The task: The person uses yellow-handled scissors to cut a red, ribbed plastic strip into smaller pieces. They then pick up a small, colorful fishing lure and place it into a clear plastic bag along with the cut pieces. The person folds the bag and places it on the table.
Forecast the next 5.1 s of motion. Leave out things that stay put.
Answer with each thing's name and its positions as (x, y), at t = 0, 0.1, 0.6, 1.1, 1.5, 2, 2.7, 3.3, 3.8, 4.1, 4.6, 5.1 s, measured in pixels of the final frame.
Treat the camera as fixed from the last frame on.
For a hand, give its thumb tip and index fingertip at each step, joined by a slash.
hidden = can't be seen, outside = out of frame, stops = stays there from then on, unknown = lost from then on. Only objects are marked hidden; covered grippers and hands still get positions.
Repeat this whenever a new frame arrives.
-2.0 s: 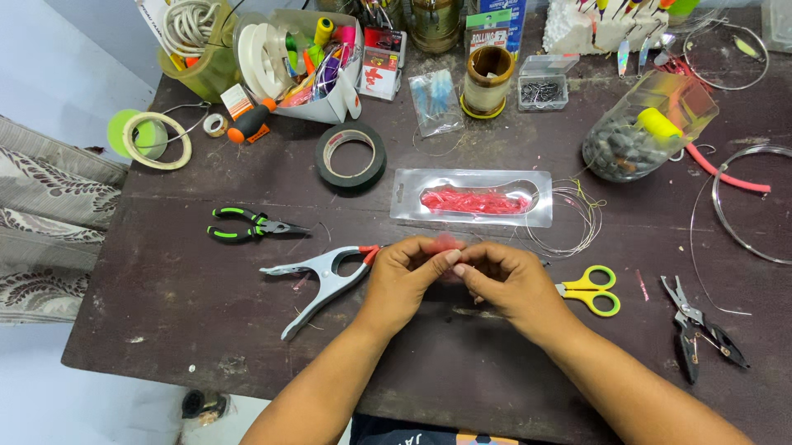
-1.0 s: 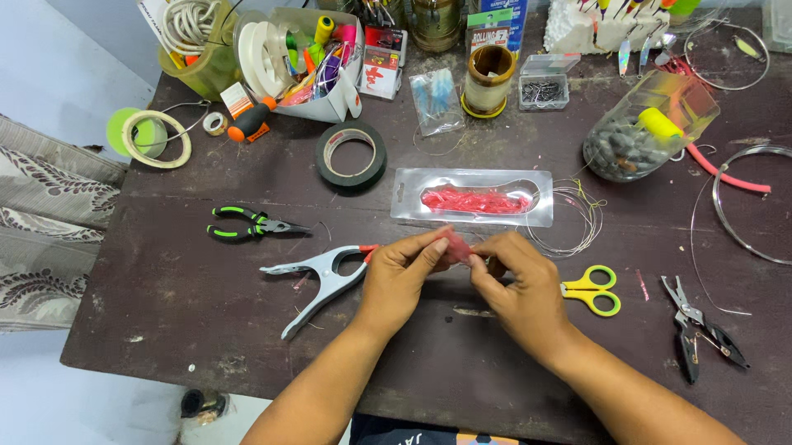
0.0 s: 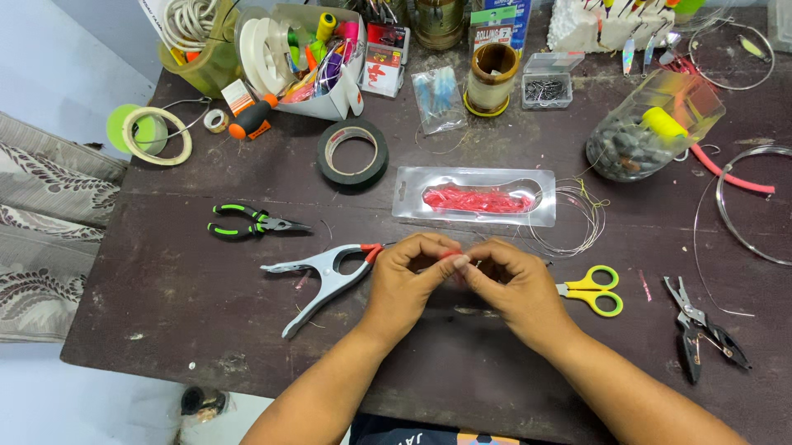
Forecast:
translucent red plastic strip: (452, 258) (455, 264) (461, 251) (462, 257) (461, 259) (450, 259) (455, 248) (476, 245) (475, 252) (475, 251) (477, 254) (489, 254)
left hand: (469, 259)/(460, 256) (468, 261)/(452, 262) (466, 254)/(470, 241) (461, 250)/(462, 242) (459, 250)/(461, 243) (462, 257)/(456, 257) (466, 252)/(468, 247) (442, 233)/(463, 238) (452, 237)/(467, 242) (461, 248)/(477, 240) (467, 257)/(468, 250) (457, 244)/(467, 239)
right hand: (460, 266)/(455, 264) (457, 268)/(455, 265) (464, 265)/(460, 263) (470, 257)/(464, 255) (463, 264)/(459, 263) (460, 269)/(456, 270) (465, 266)/(455, 264) (475, 268)/(480, 269) (467, 267)/(469, 267) (457, 272)/(460, 276) (462, 267)/(454, 265) (471, 268)/(469, 267)

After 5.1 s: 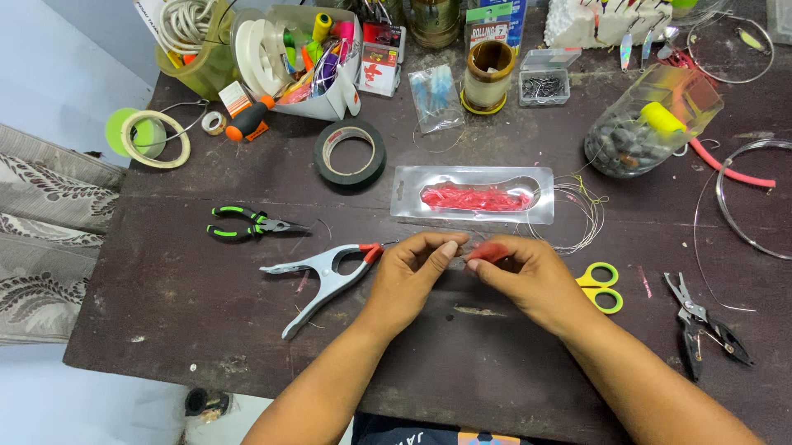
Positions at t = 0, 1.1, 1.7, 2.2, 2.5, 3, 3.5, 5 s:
translucent red plastic strip: (488, 252) (480, 262) (457, 259) (467, 250) (475, 256) (479, 259) (485, 263) (474, 271)
left hand: (455, 243)/(464, 238) (479, 272)/(478, 249) (453, 244)/(452, 244) (462, 247)/(461, 247) (464, 255)/(463, 254) (445, 238)/(456, 237) (453, 240)/(462, 242) (451, 240)/(462, 249)
right hand: (469, 267)/(467, 265) (466, 274)/(470, 275) (480, 250)/(468, 245) (463, 266)/(461, 253) (465, 271)/(457, 263) (466, 268)/(468, 272) (463, 271)/(478, 277) (470, 262)/(470, 261)

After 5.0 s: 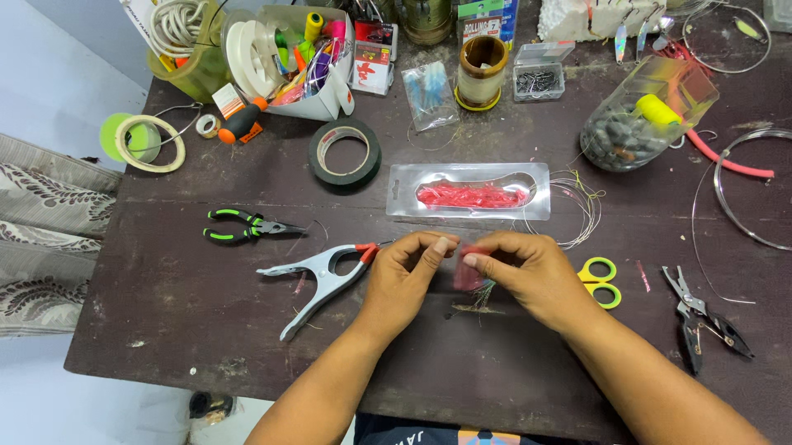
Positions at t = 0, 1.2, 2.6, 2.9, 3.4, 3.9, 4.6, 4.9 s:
translucent red plastic strip: (469, 268) (483, 262) (471, 257) (475, 253) (460, 255) (457, 257) stops
left hand: (444, 238)/(456, 247) (480, 275)/(483, 256) (460, 260)/(465, 251) (458, 258)/(468, 245) (456, 257)/(441, 222) (453, 257)/(446, 226) (444, 255)/(419, 206) (448, 255)/(427, 211)
right hand: (465, 260)/(464, 259) (471, 254)/(480, 262) (472, 257)/(465, 250) (477, 250)/(472, 250) (463, 265)/(465, 260) (458, 265)/(465, 263) (457, 267)/(462, 270) (455, 270)/(458, 269)

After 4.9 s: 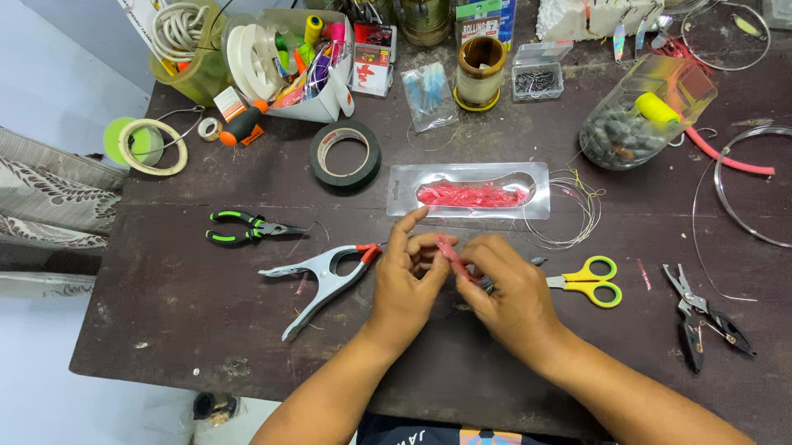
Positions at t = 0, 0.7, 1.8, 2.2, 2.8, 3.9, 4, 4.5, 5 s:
translucent red plastic strip: (454, 258) (452, 250) (463, 255) (460, 244) (464, 259) (465, 249) (452, 250) (438, 233) (416, 218)
left hand: (447, 254)/(426, 210) (426, 238)/(426, 212) (448, 244)/(455, 242) (435, 237)/(446, 235) (458, 252)/(465, 246) (448, 249)/(451, 241) (442, 243)/(445, 234) (424, 231)/(425, 224) (403, 220)/(406, 210)
right hand: (454, 269)/(457, 267) (464, 262)/(462, 262) (480, 244)/(472, 245) (484, 241)/(478, 245) (468, 246)/(465, 237) (495, 229)/(485, 228) (526, 212)/(515, 206) (561, 279)/(557, 267) (533, 265)/(530, 265)

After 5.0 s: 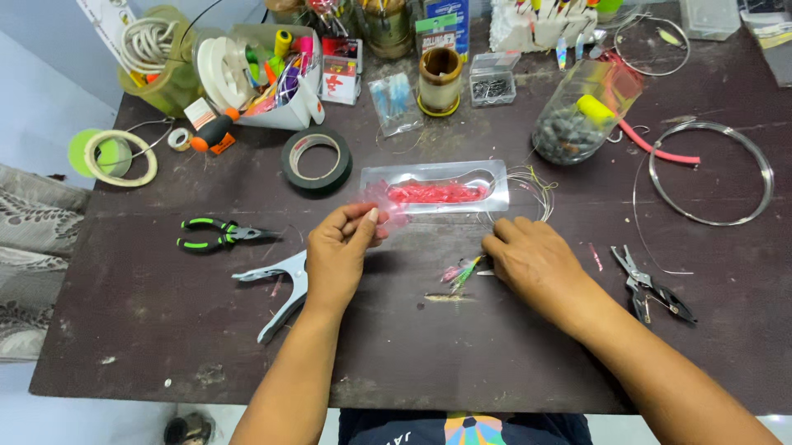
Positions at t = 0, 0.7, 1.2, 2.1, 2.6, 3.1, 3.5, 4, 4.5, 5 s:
translucent red plastic strip: (386, 213) (397, 221) (414, 230) (408, 225) (416, 230) (422, 229) (406, 221) (442, 228) (451, 255) (433, 236)
small colorful fishing lure: (467, 269) (474, 237) (486, 218) outside outside hidden hidden hidden hidden hidden
left hand: (374, 214)/(376, 205) (385, 218)/(386, 209) (403, 230)/(407, 222) (398, 222)/(405, 218) (402, 228)/(411, 224) (406, 224)/(415, 221) (397, 215)/(402, 213) (429, 227)/(433, 221) (434, 247)/(441, 240) (421, 240)/(424, 236)
right hand: (497, 253)/(495, 254) (486, 251)/(479, 249) (488, 229)/(479, 229) outside outside unknown

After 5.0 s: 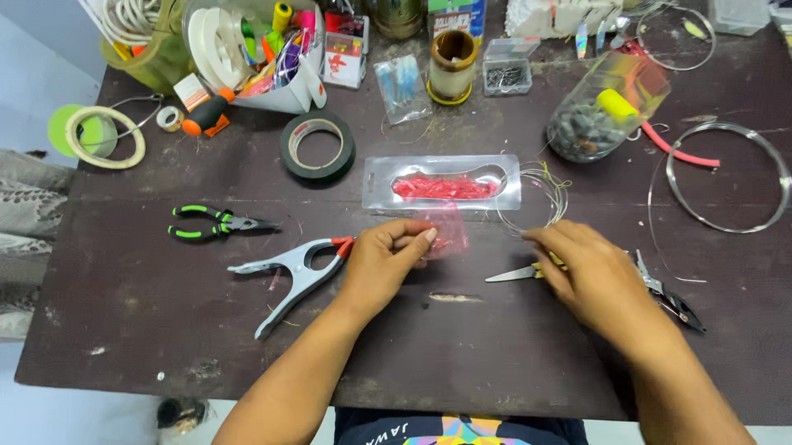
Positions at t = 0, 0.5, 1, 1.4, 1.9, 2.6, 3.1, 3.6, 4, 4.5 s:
translucent red plastic strip: (445, 231) (435, 228) (421, 223) (423, 223) (437, 237) (449, 247) (447, 254) (443, 258) (444, 259) (447, 269)
yellow-handled scissors: (535, 269) (534, 290) (467, 323) (487, 283) stops
left hand: (433, 236)/(436, 231) (420, 229)/(424, 227) (414, 225)/(408, 227) (414, 227)/(410, 228) (423, 239)/(423, 219) (443, 240)/(432, 241) (441, 236)/(438, 226) (437, 237)/(436, 227) (436, 238)/(436, 233) (442, 243)/(442, 237)
right hand: (535, 257)/(521, 238) (561, 305)/(537, 279) (476, 350)/(467, 321) (515, 310)/(513, 295) (453, 247)/(443, 240) (455, 239)/(452, 233) (452, 241)/(449, 239) (449, 242)/(446, 240) (451, 243)/(450, 233) (448, 241)/(450, 233)

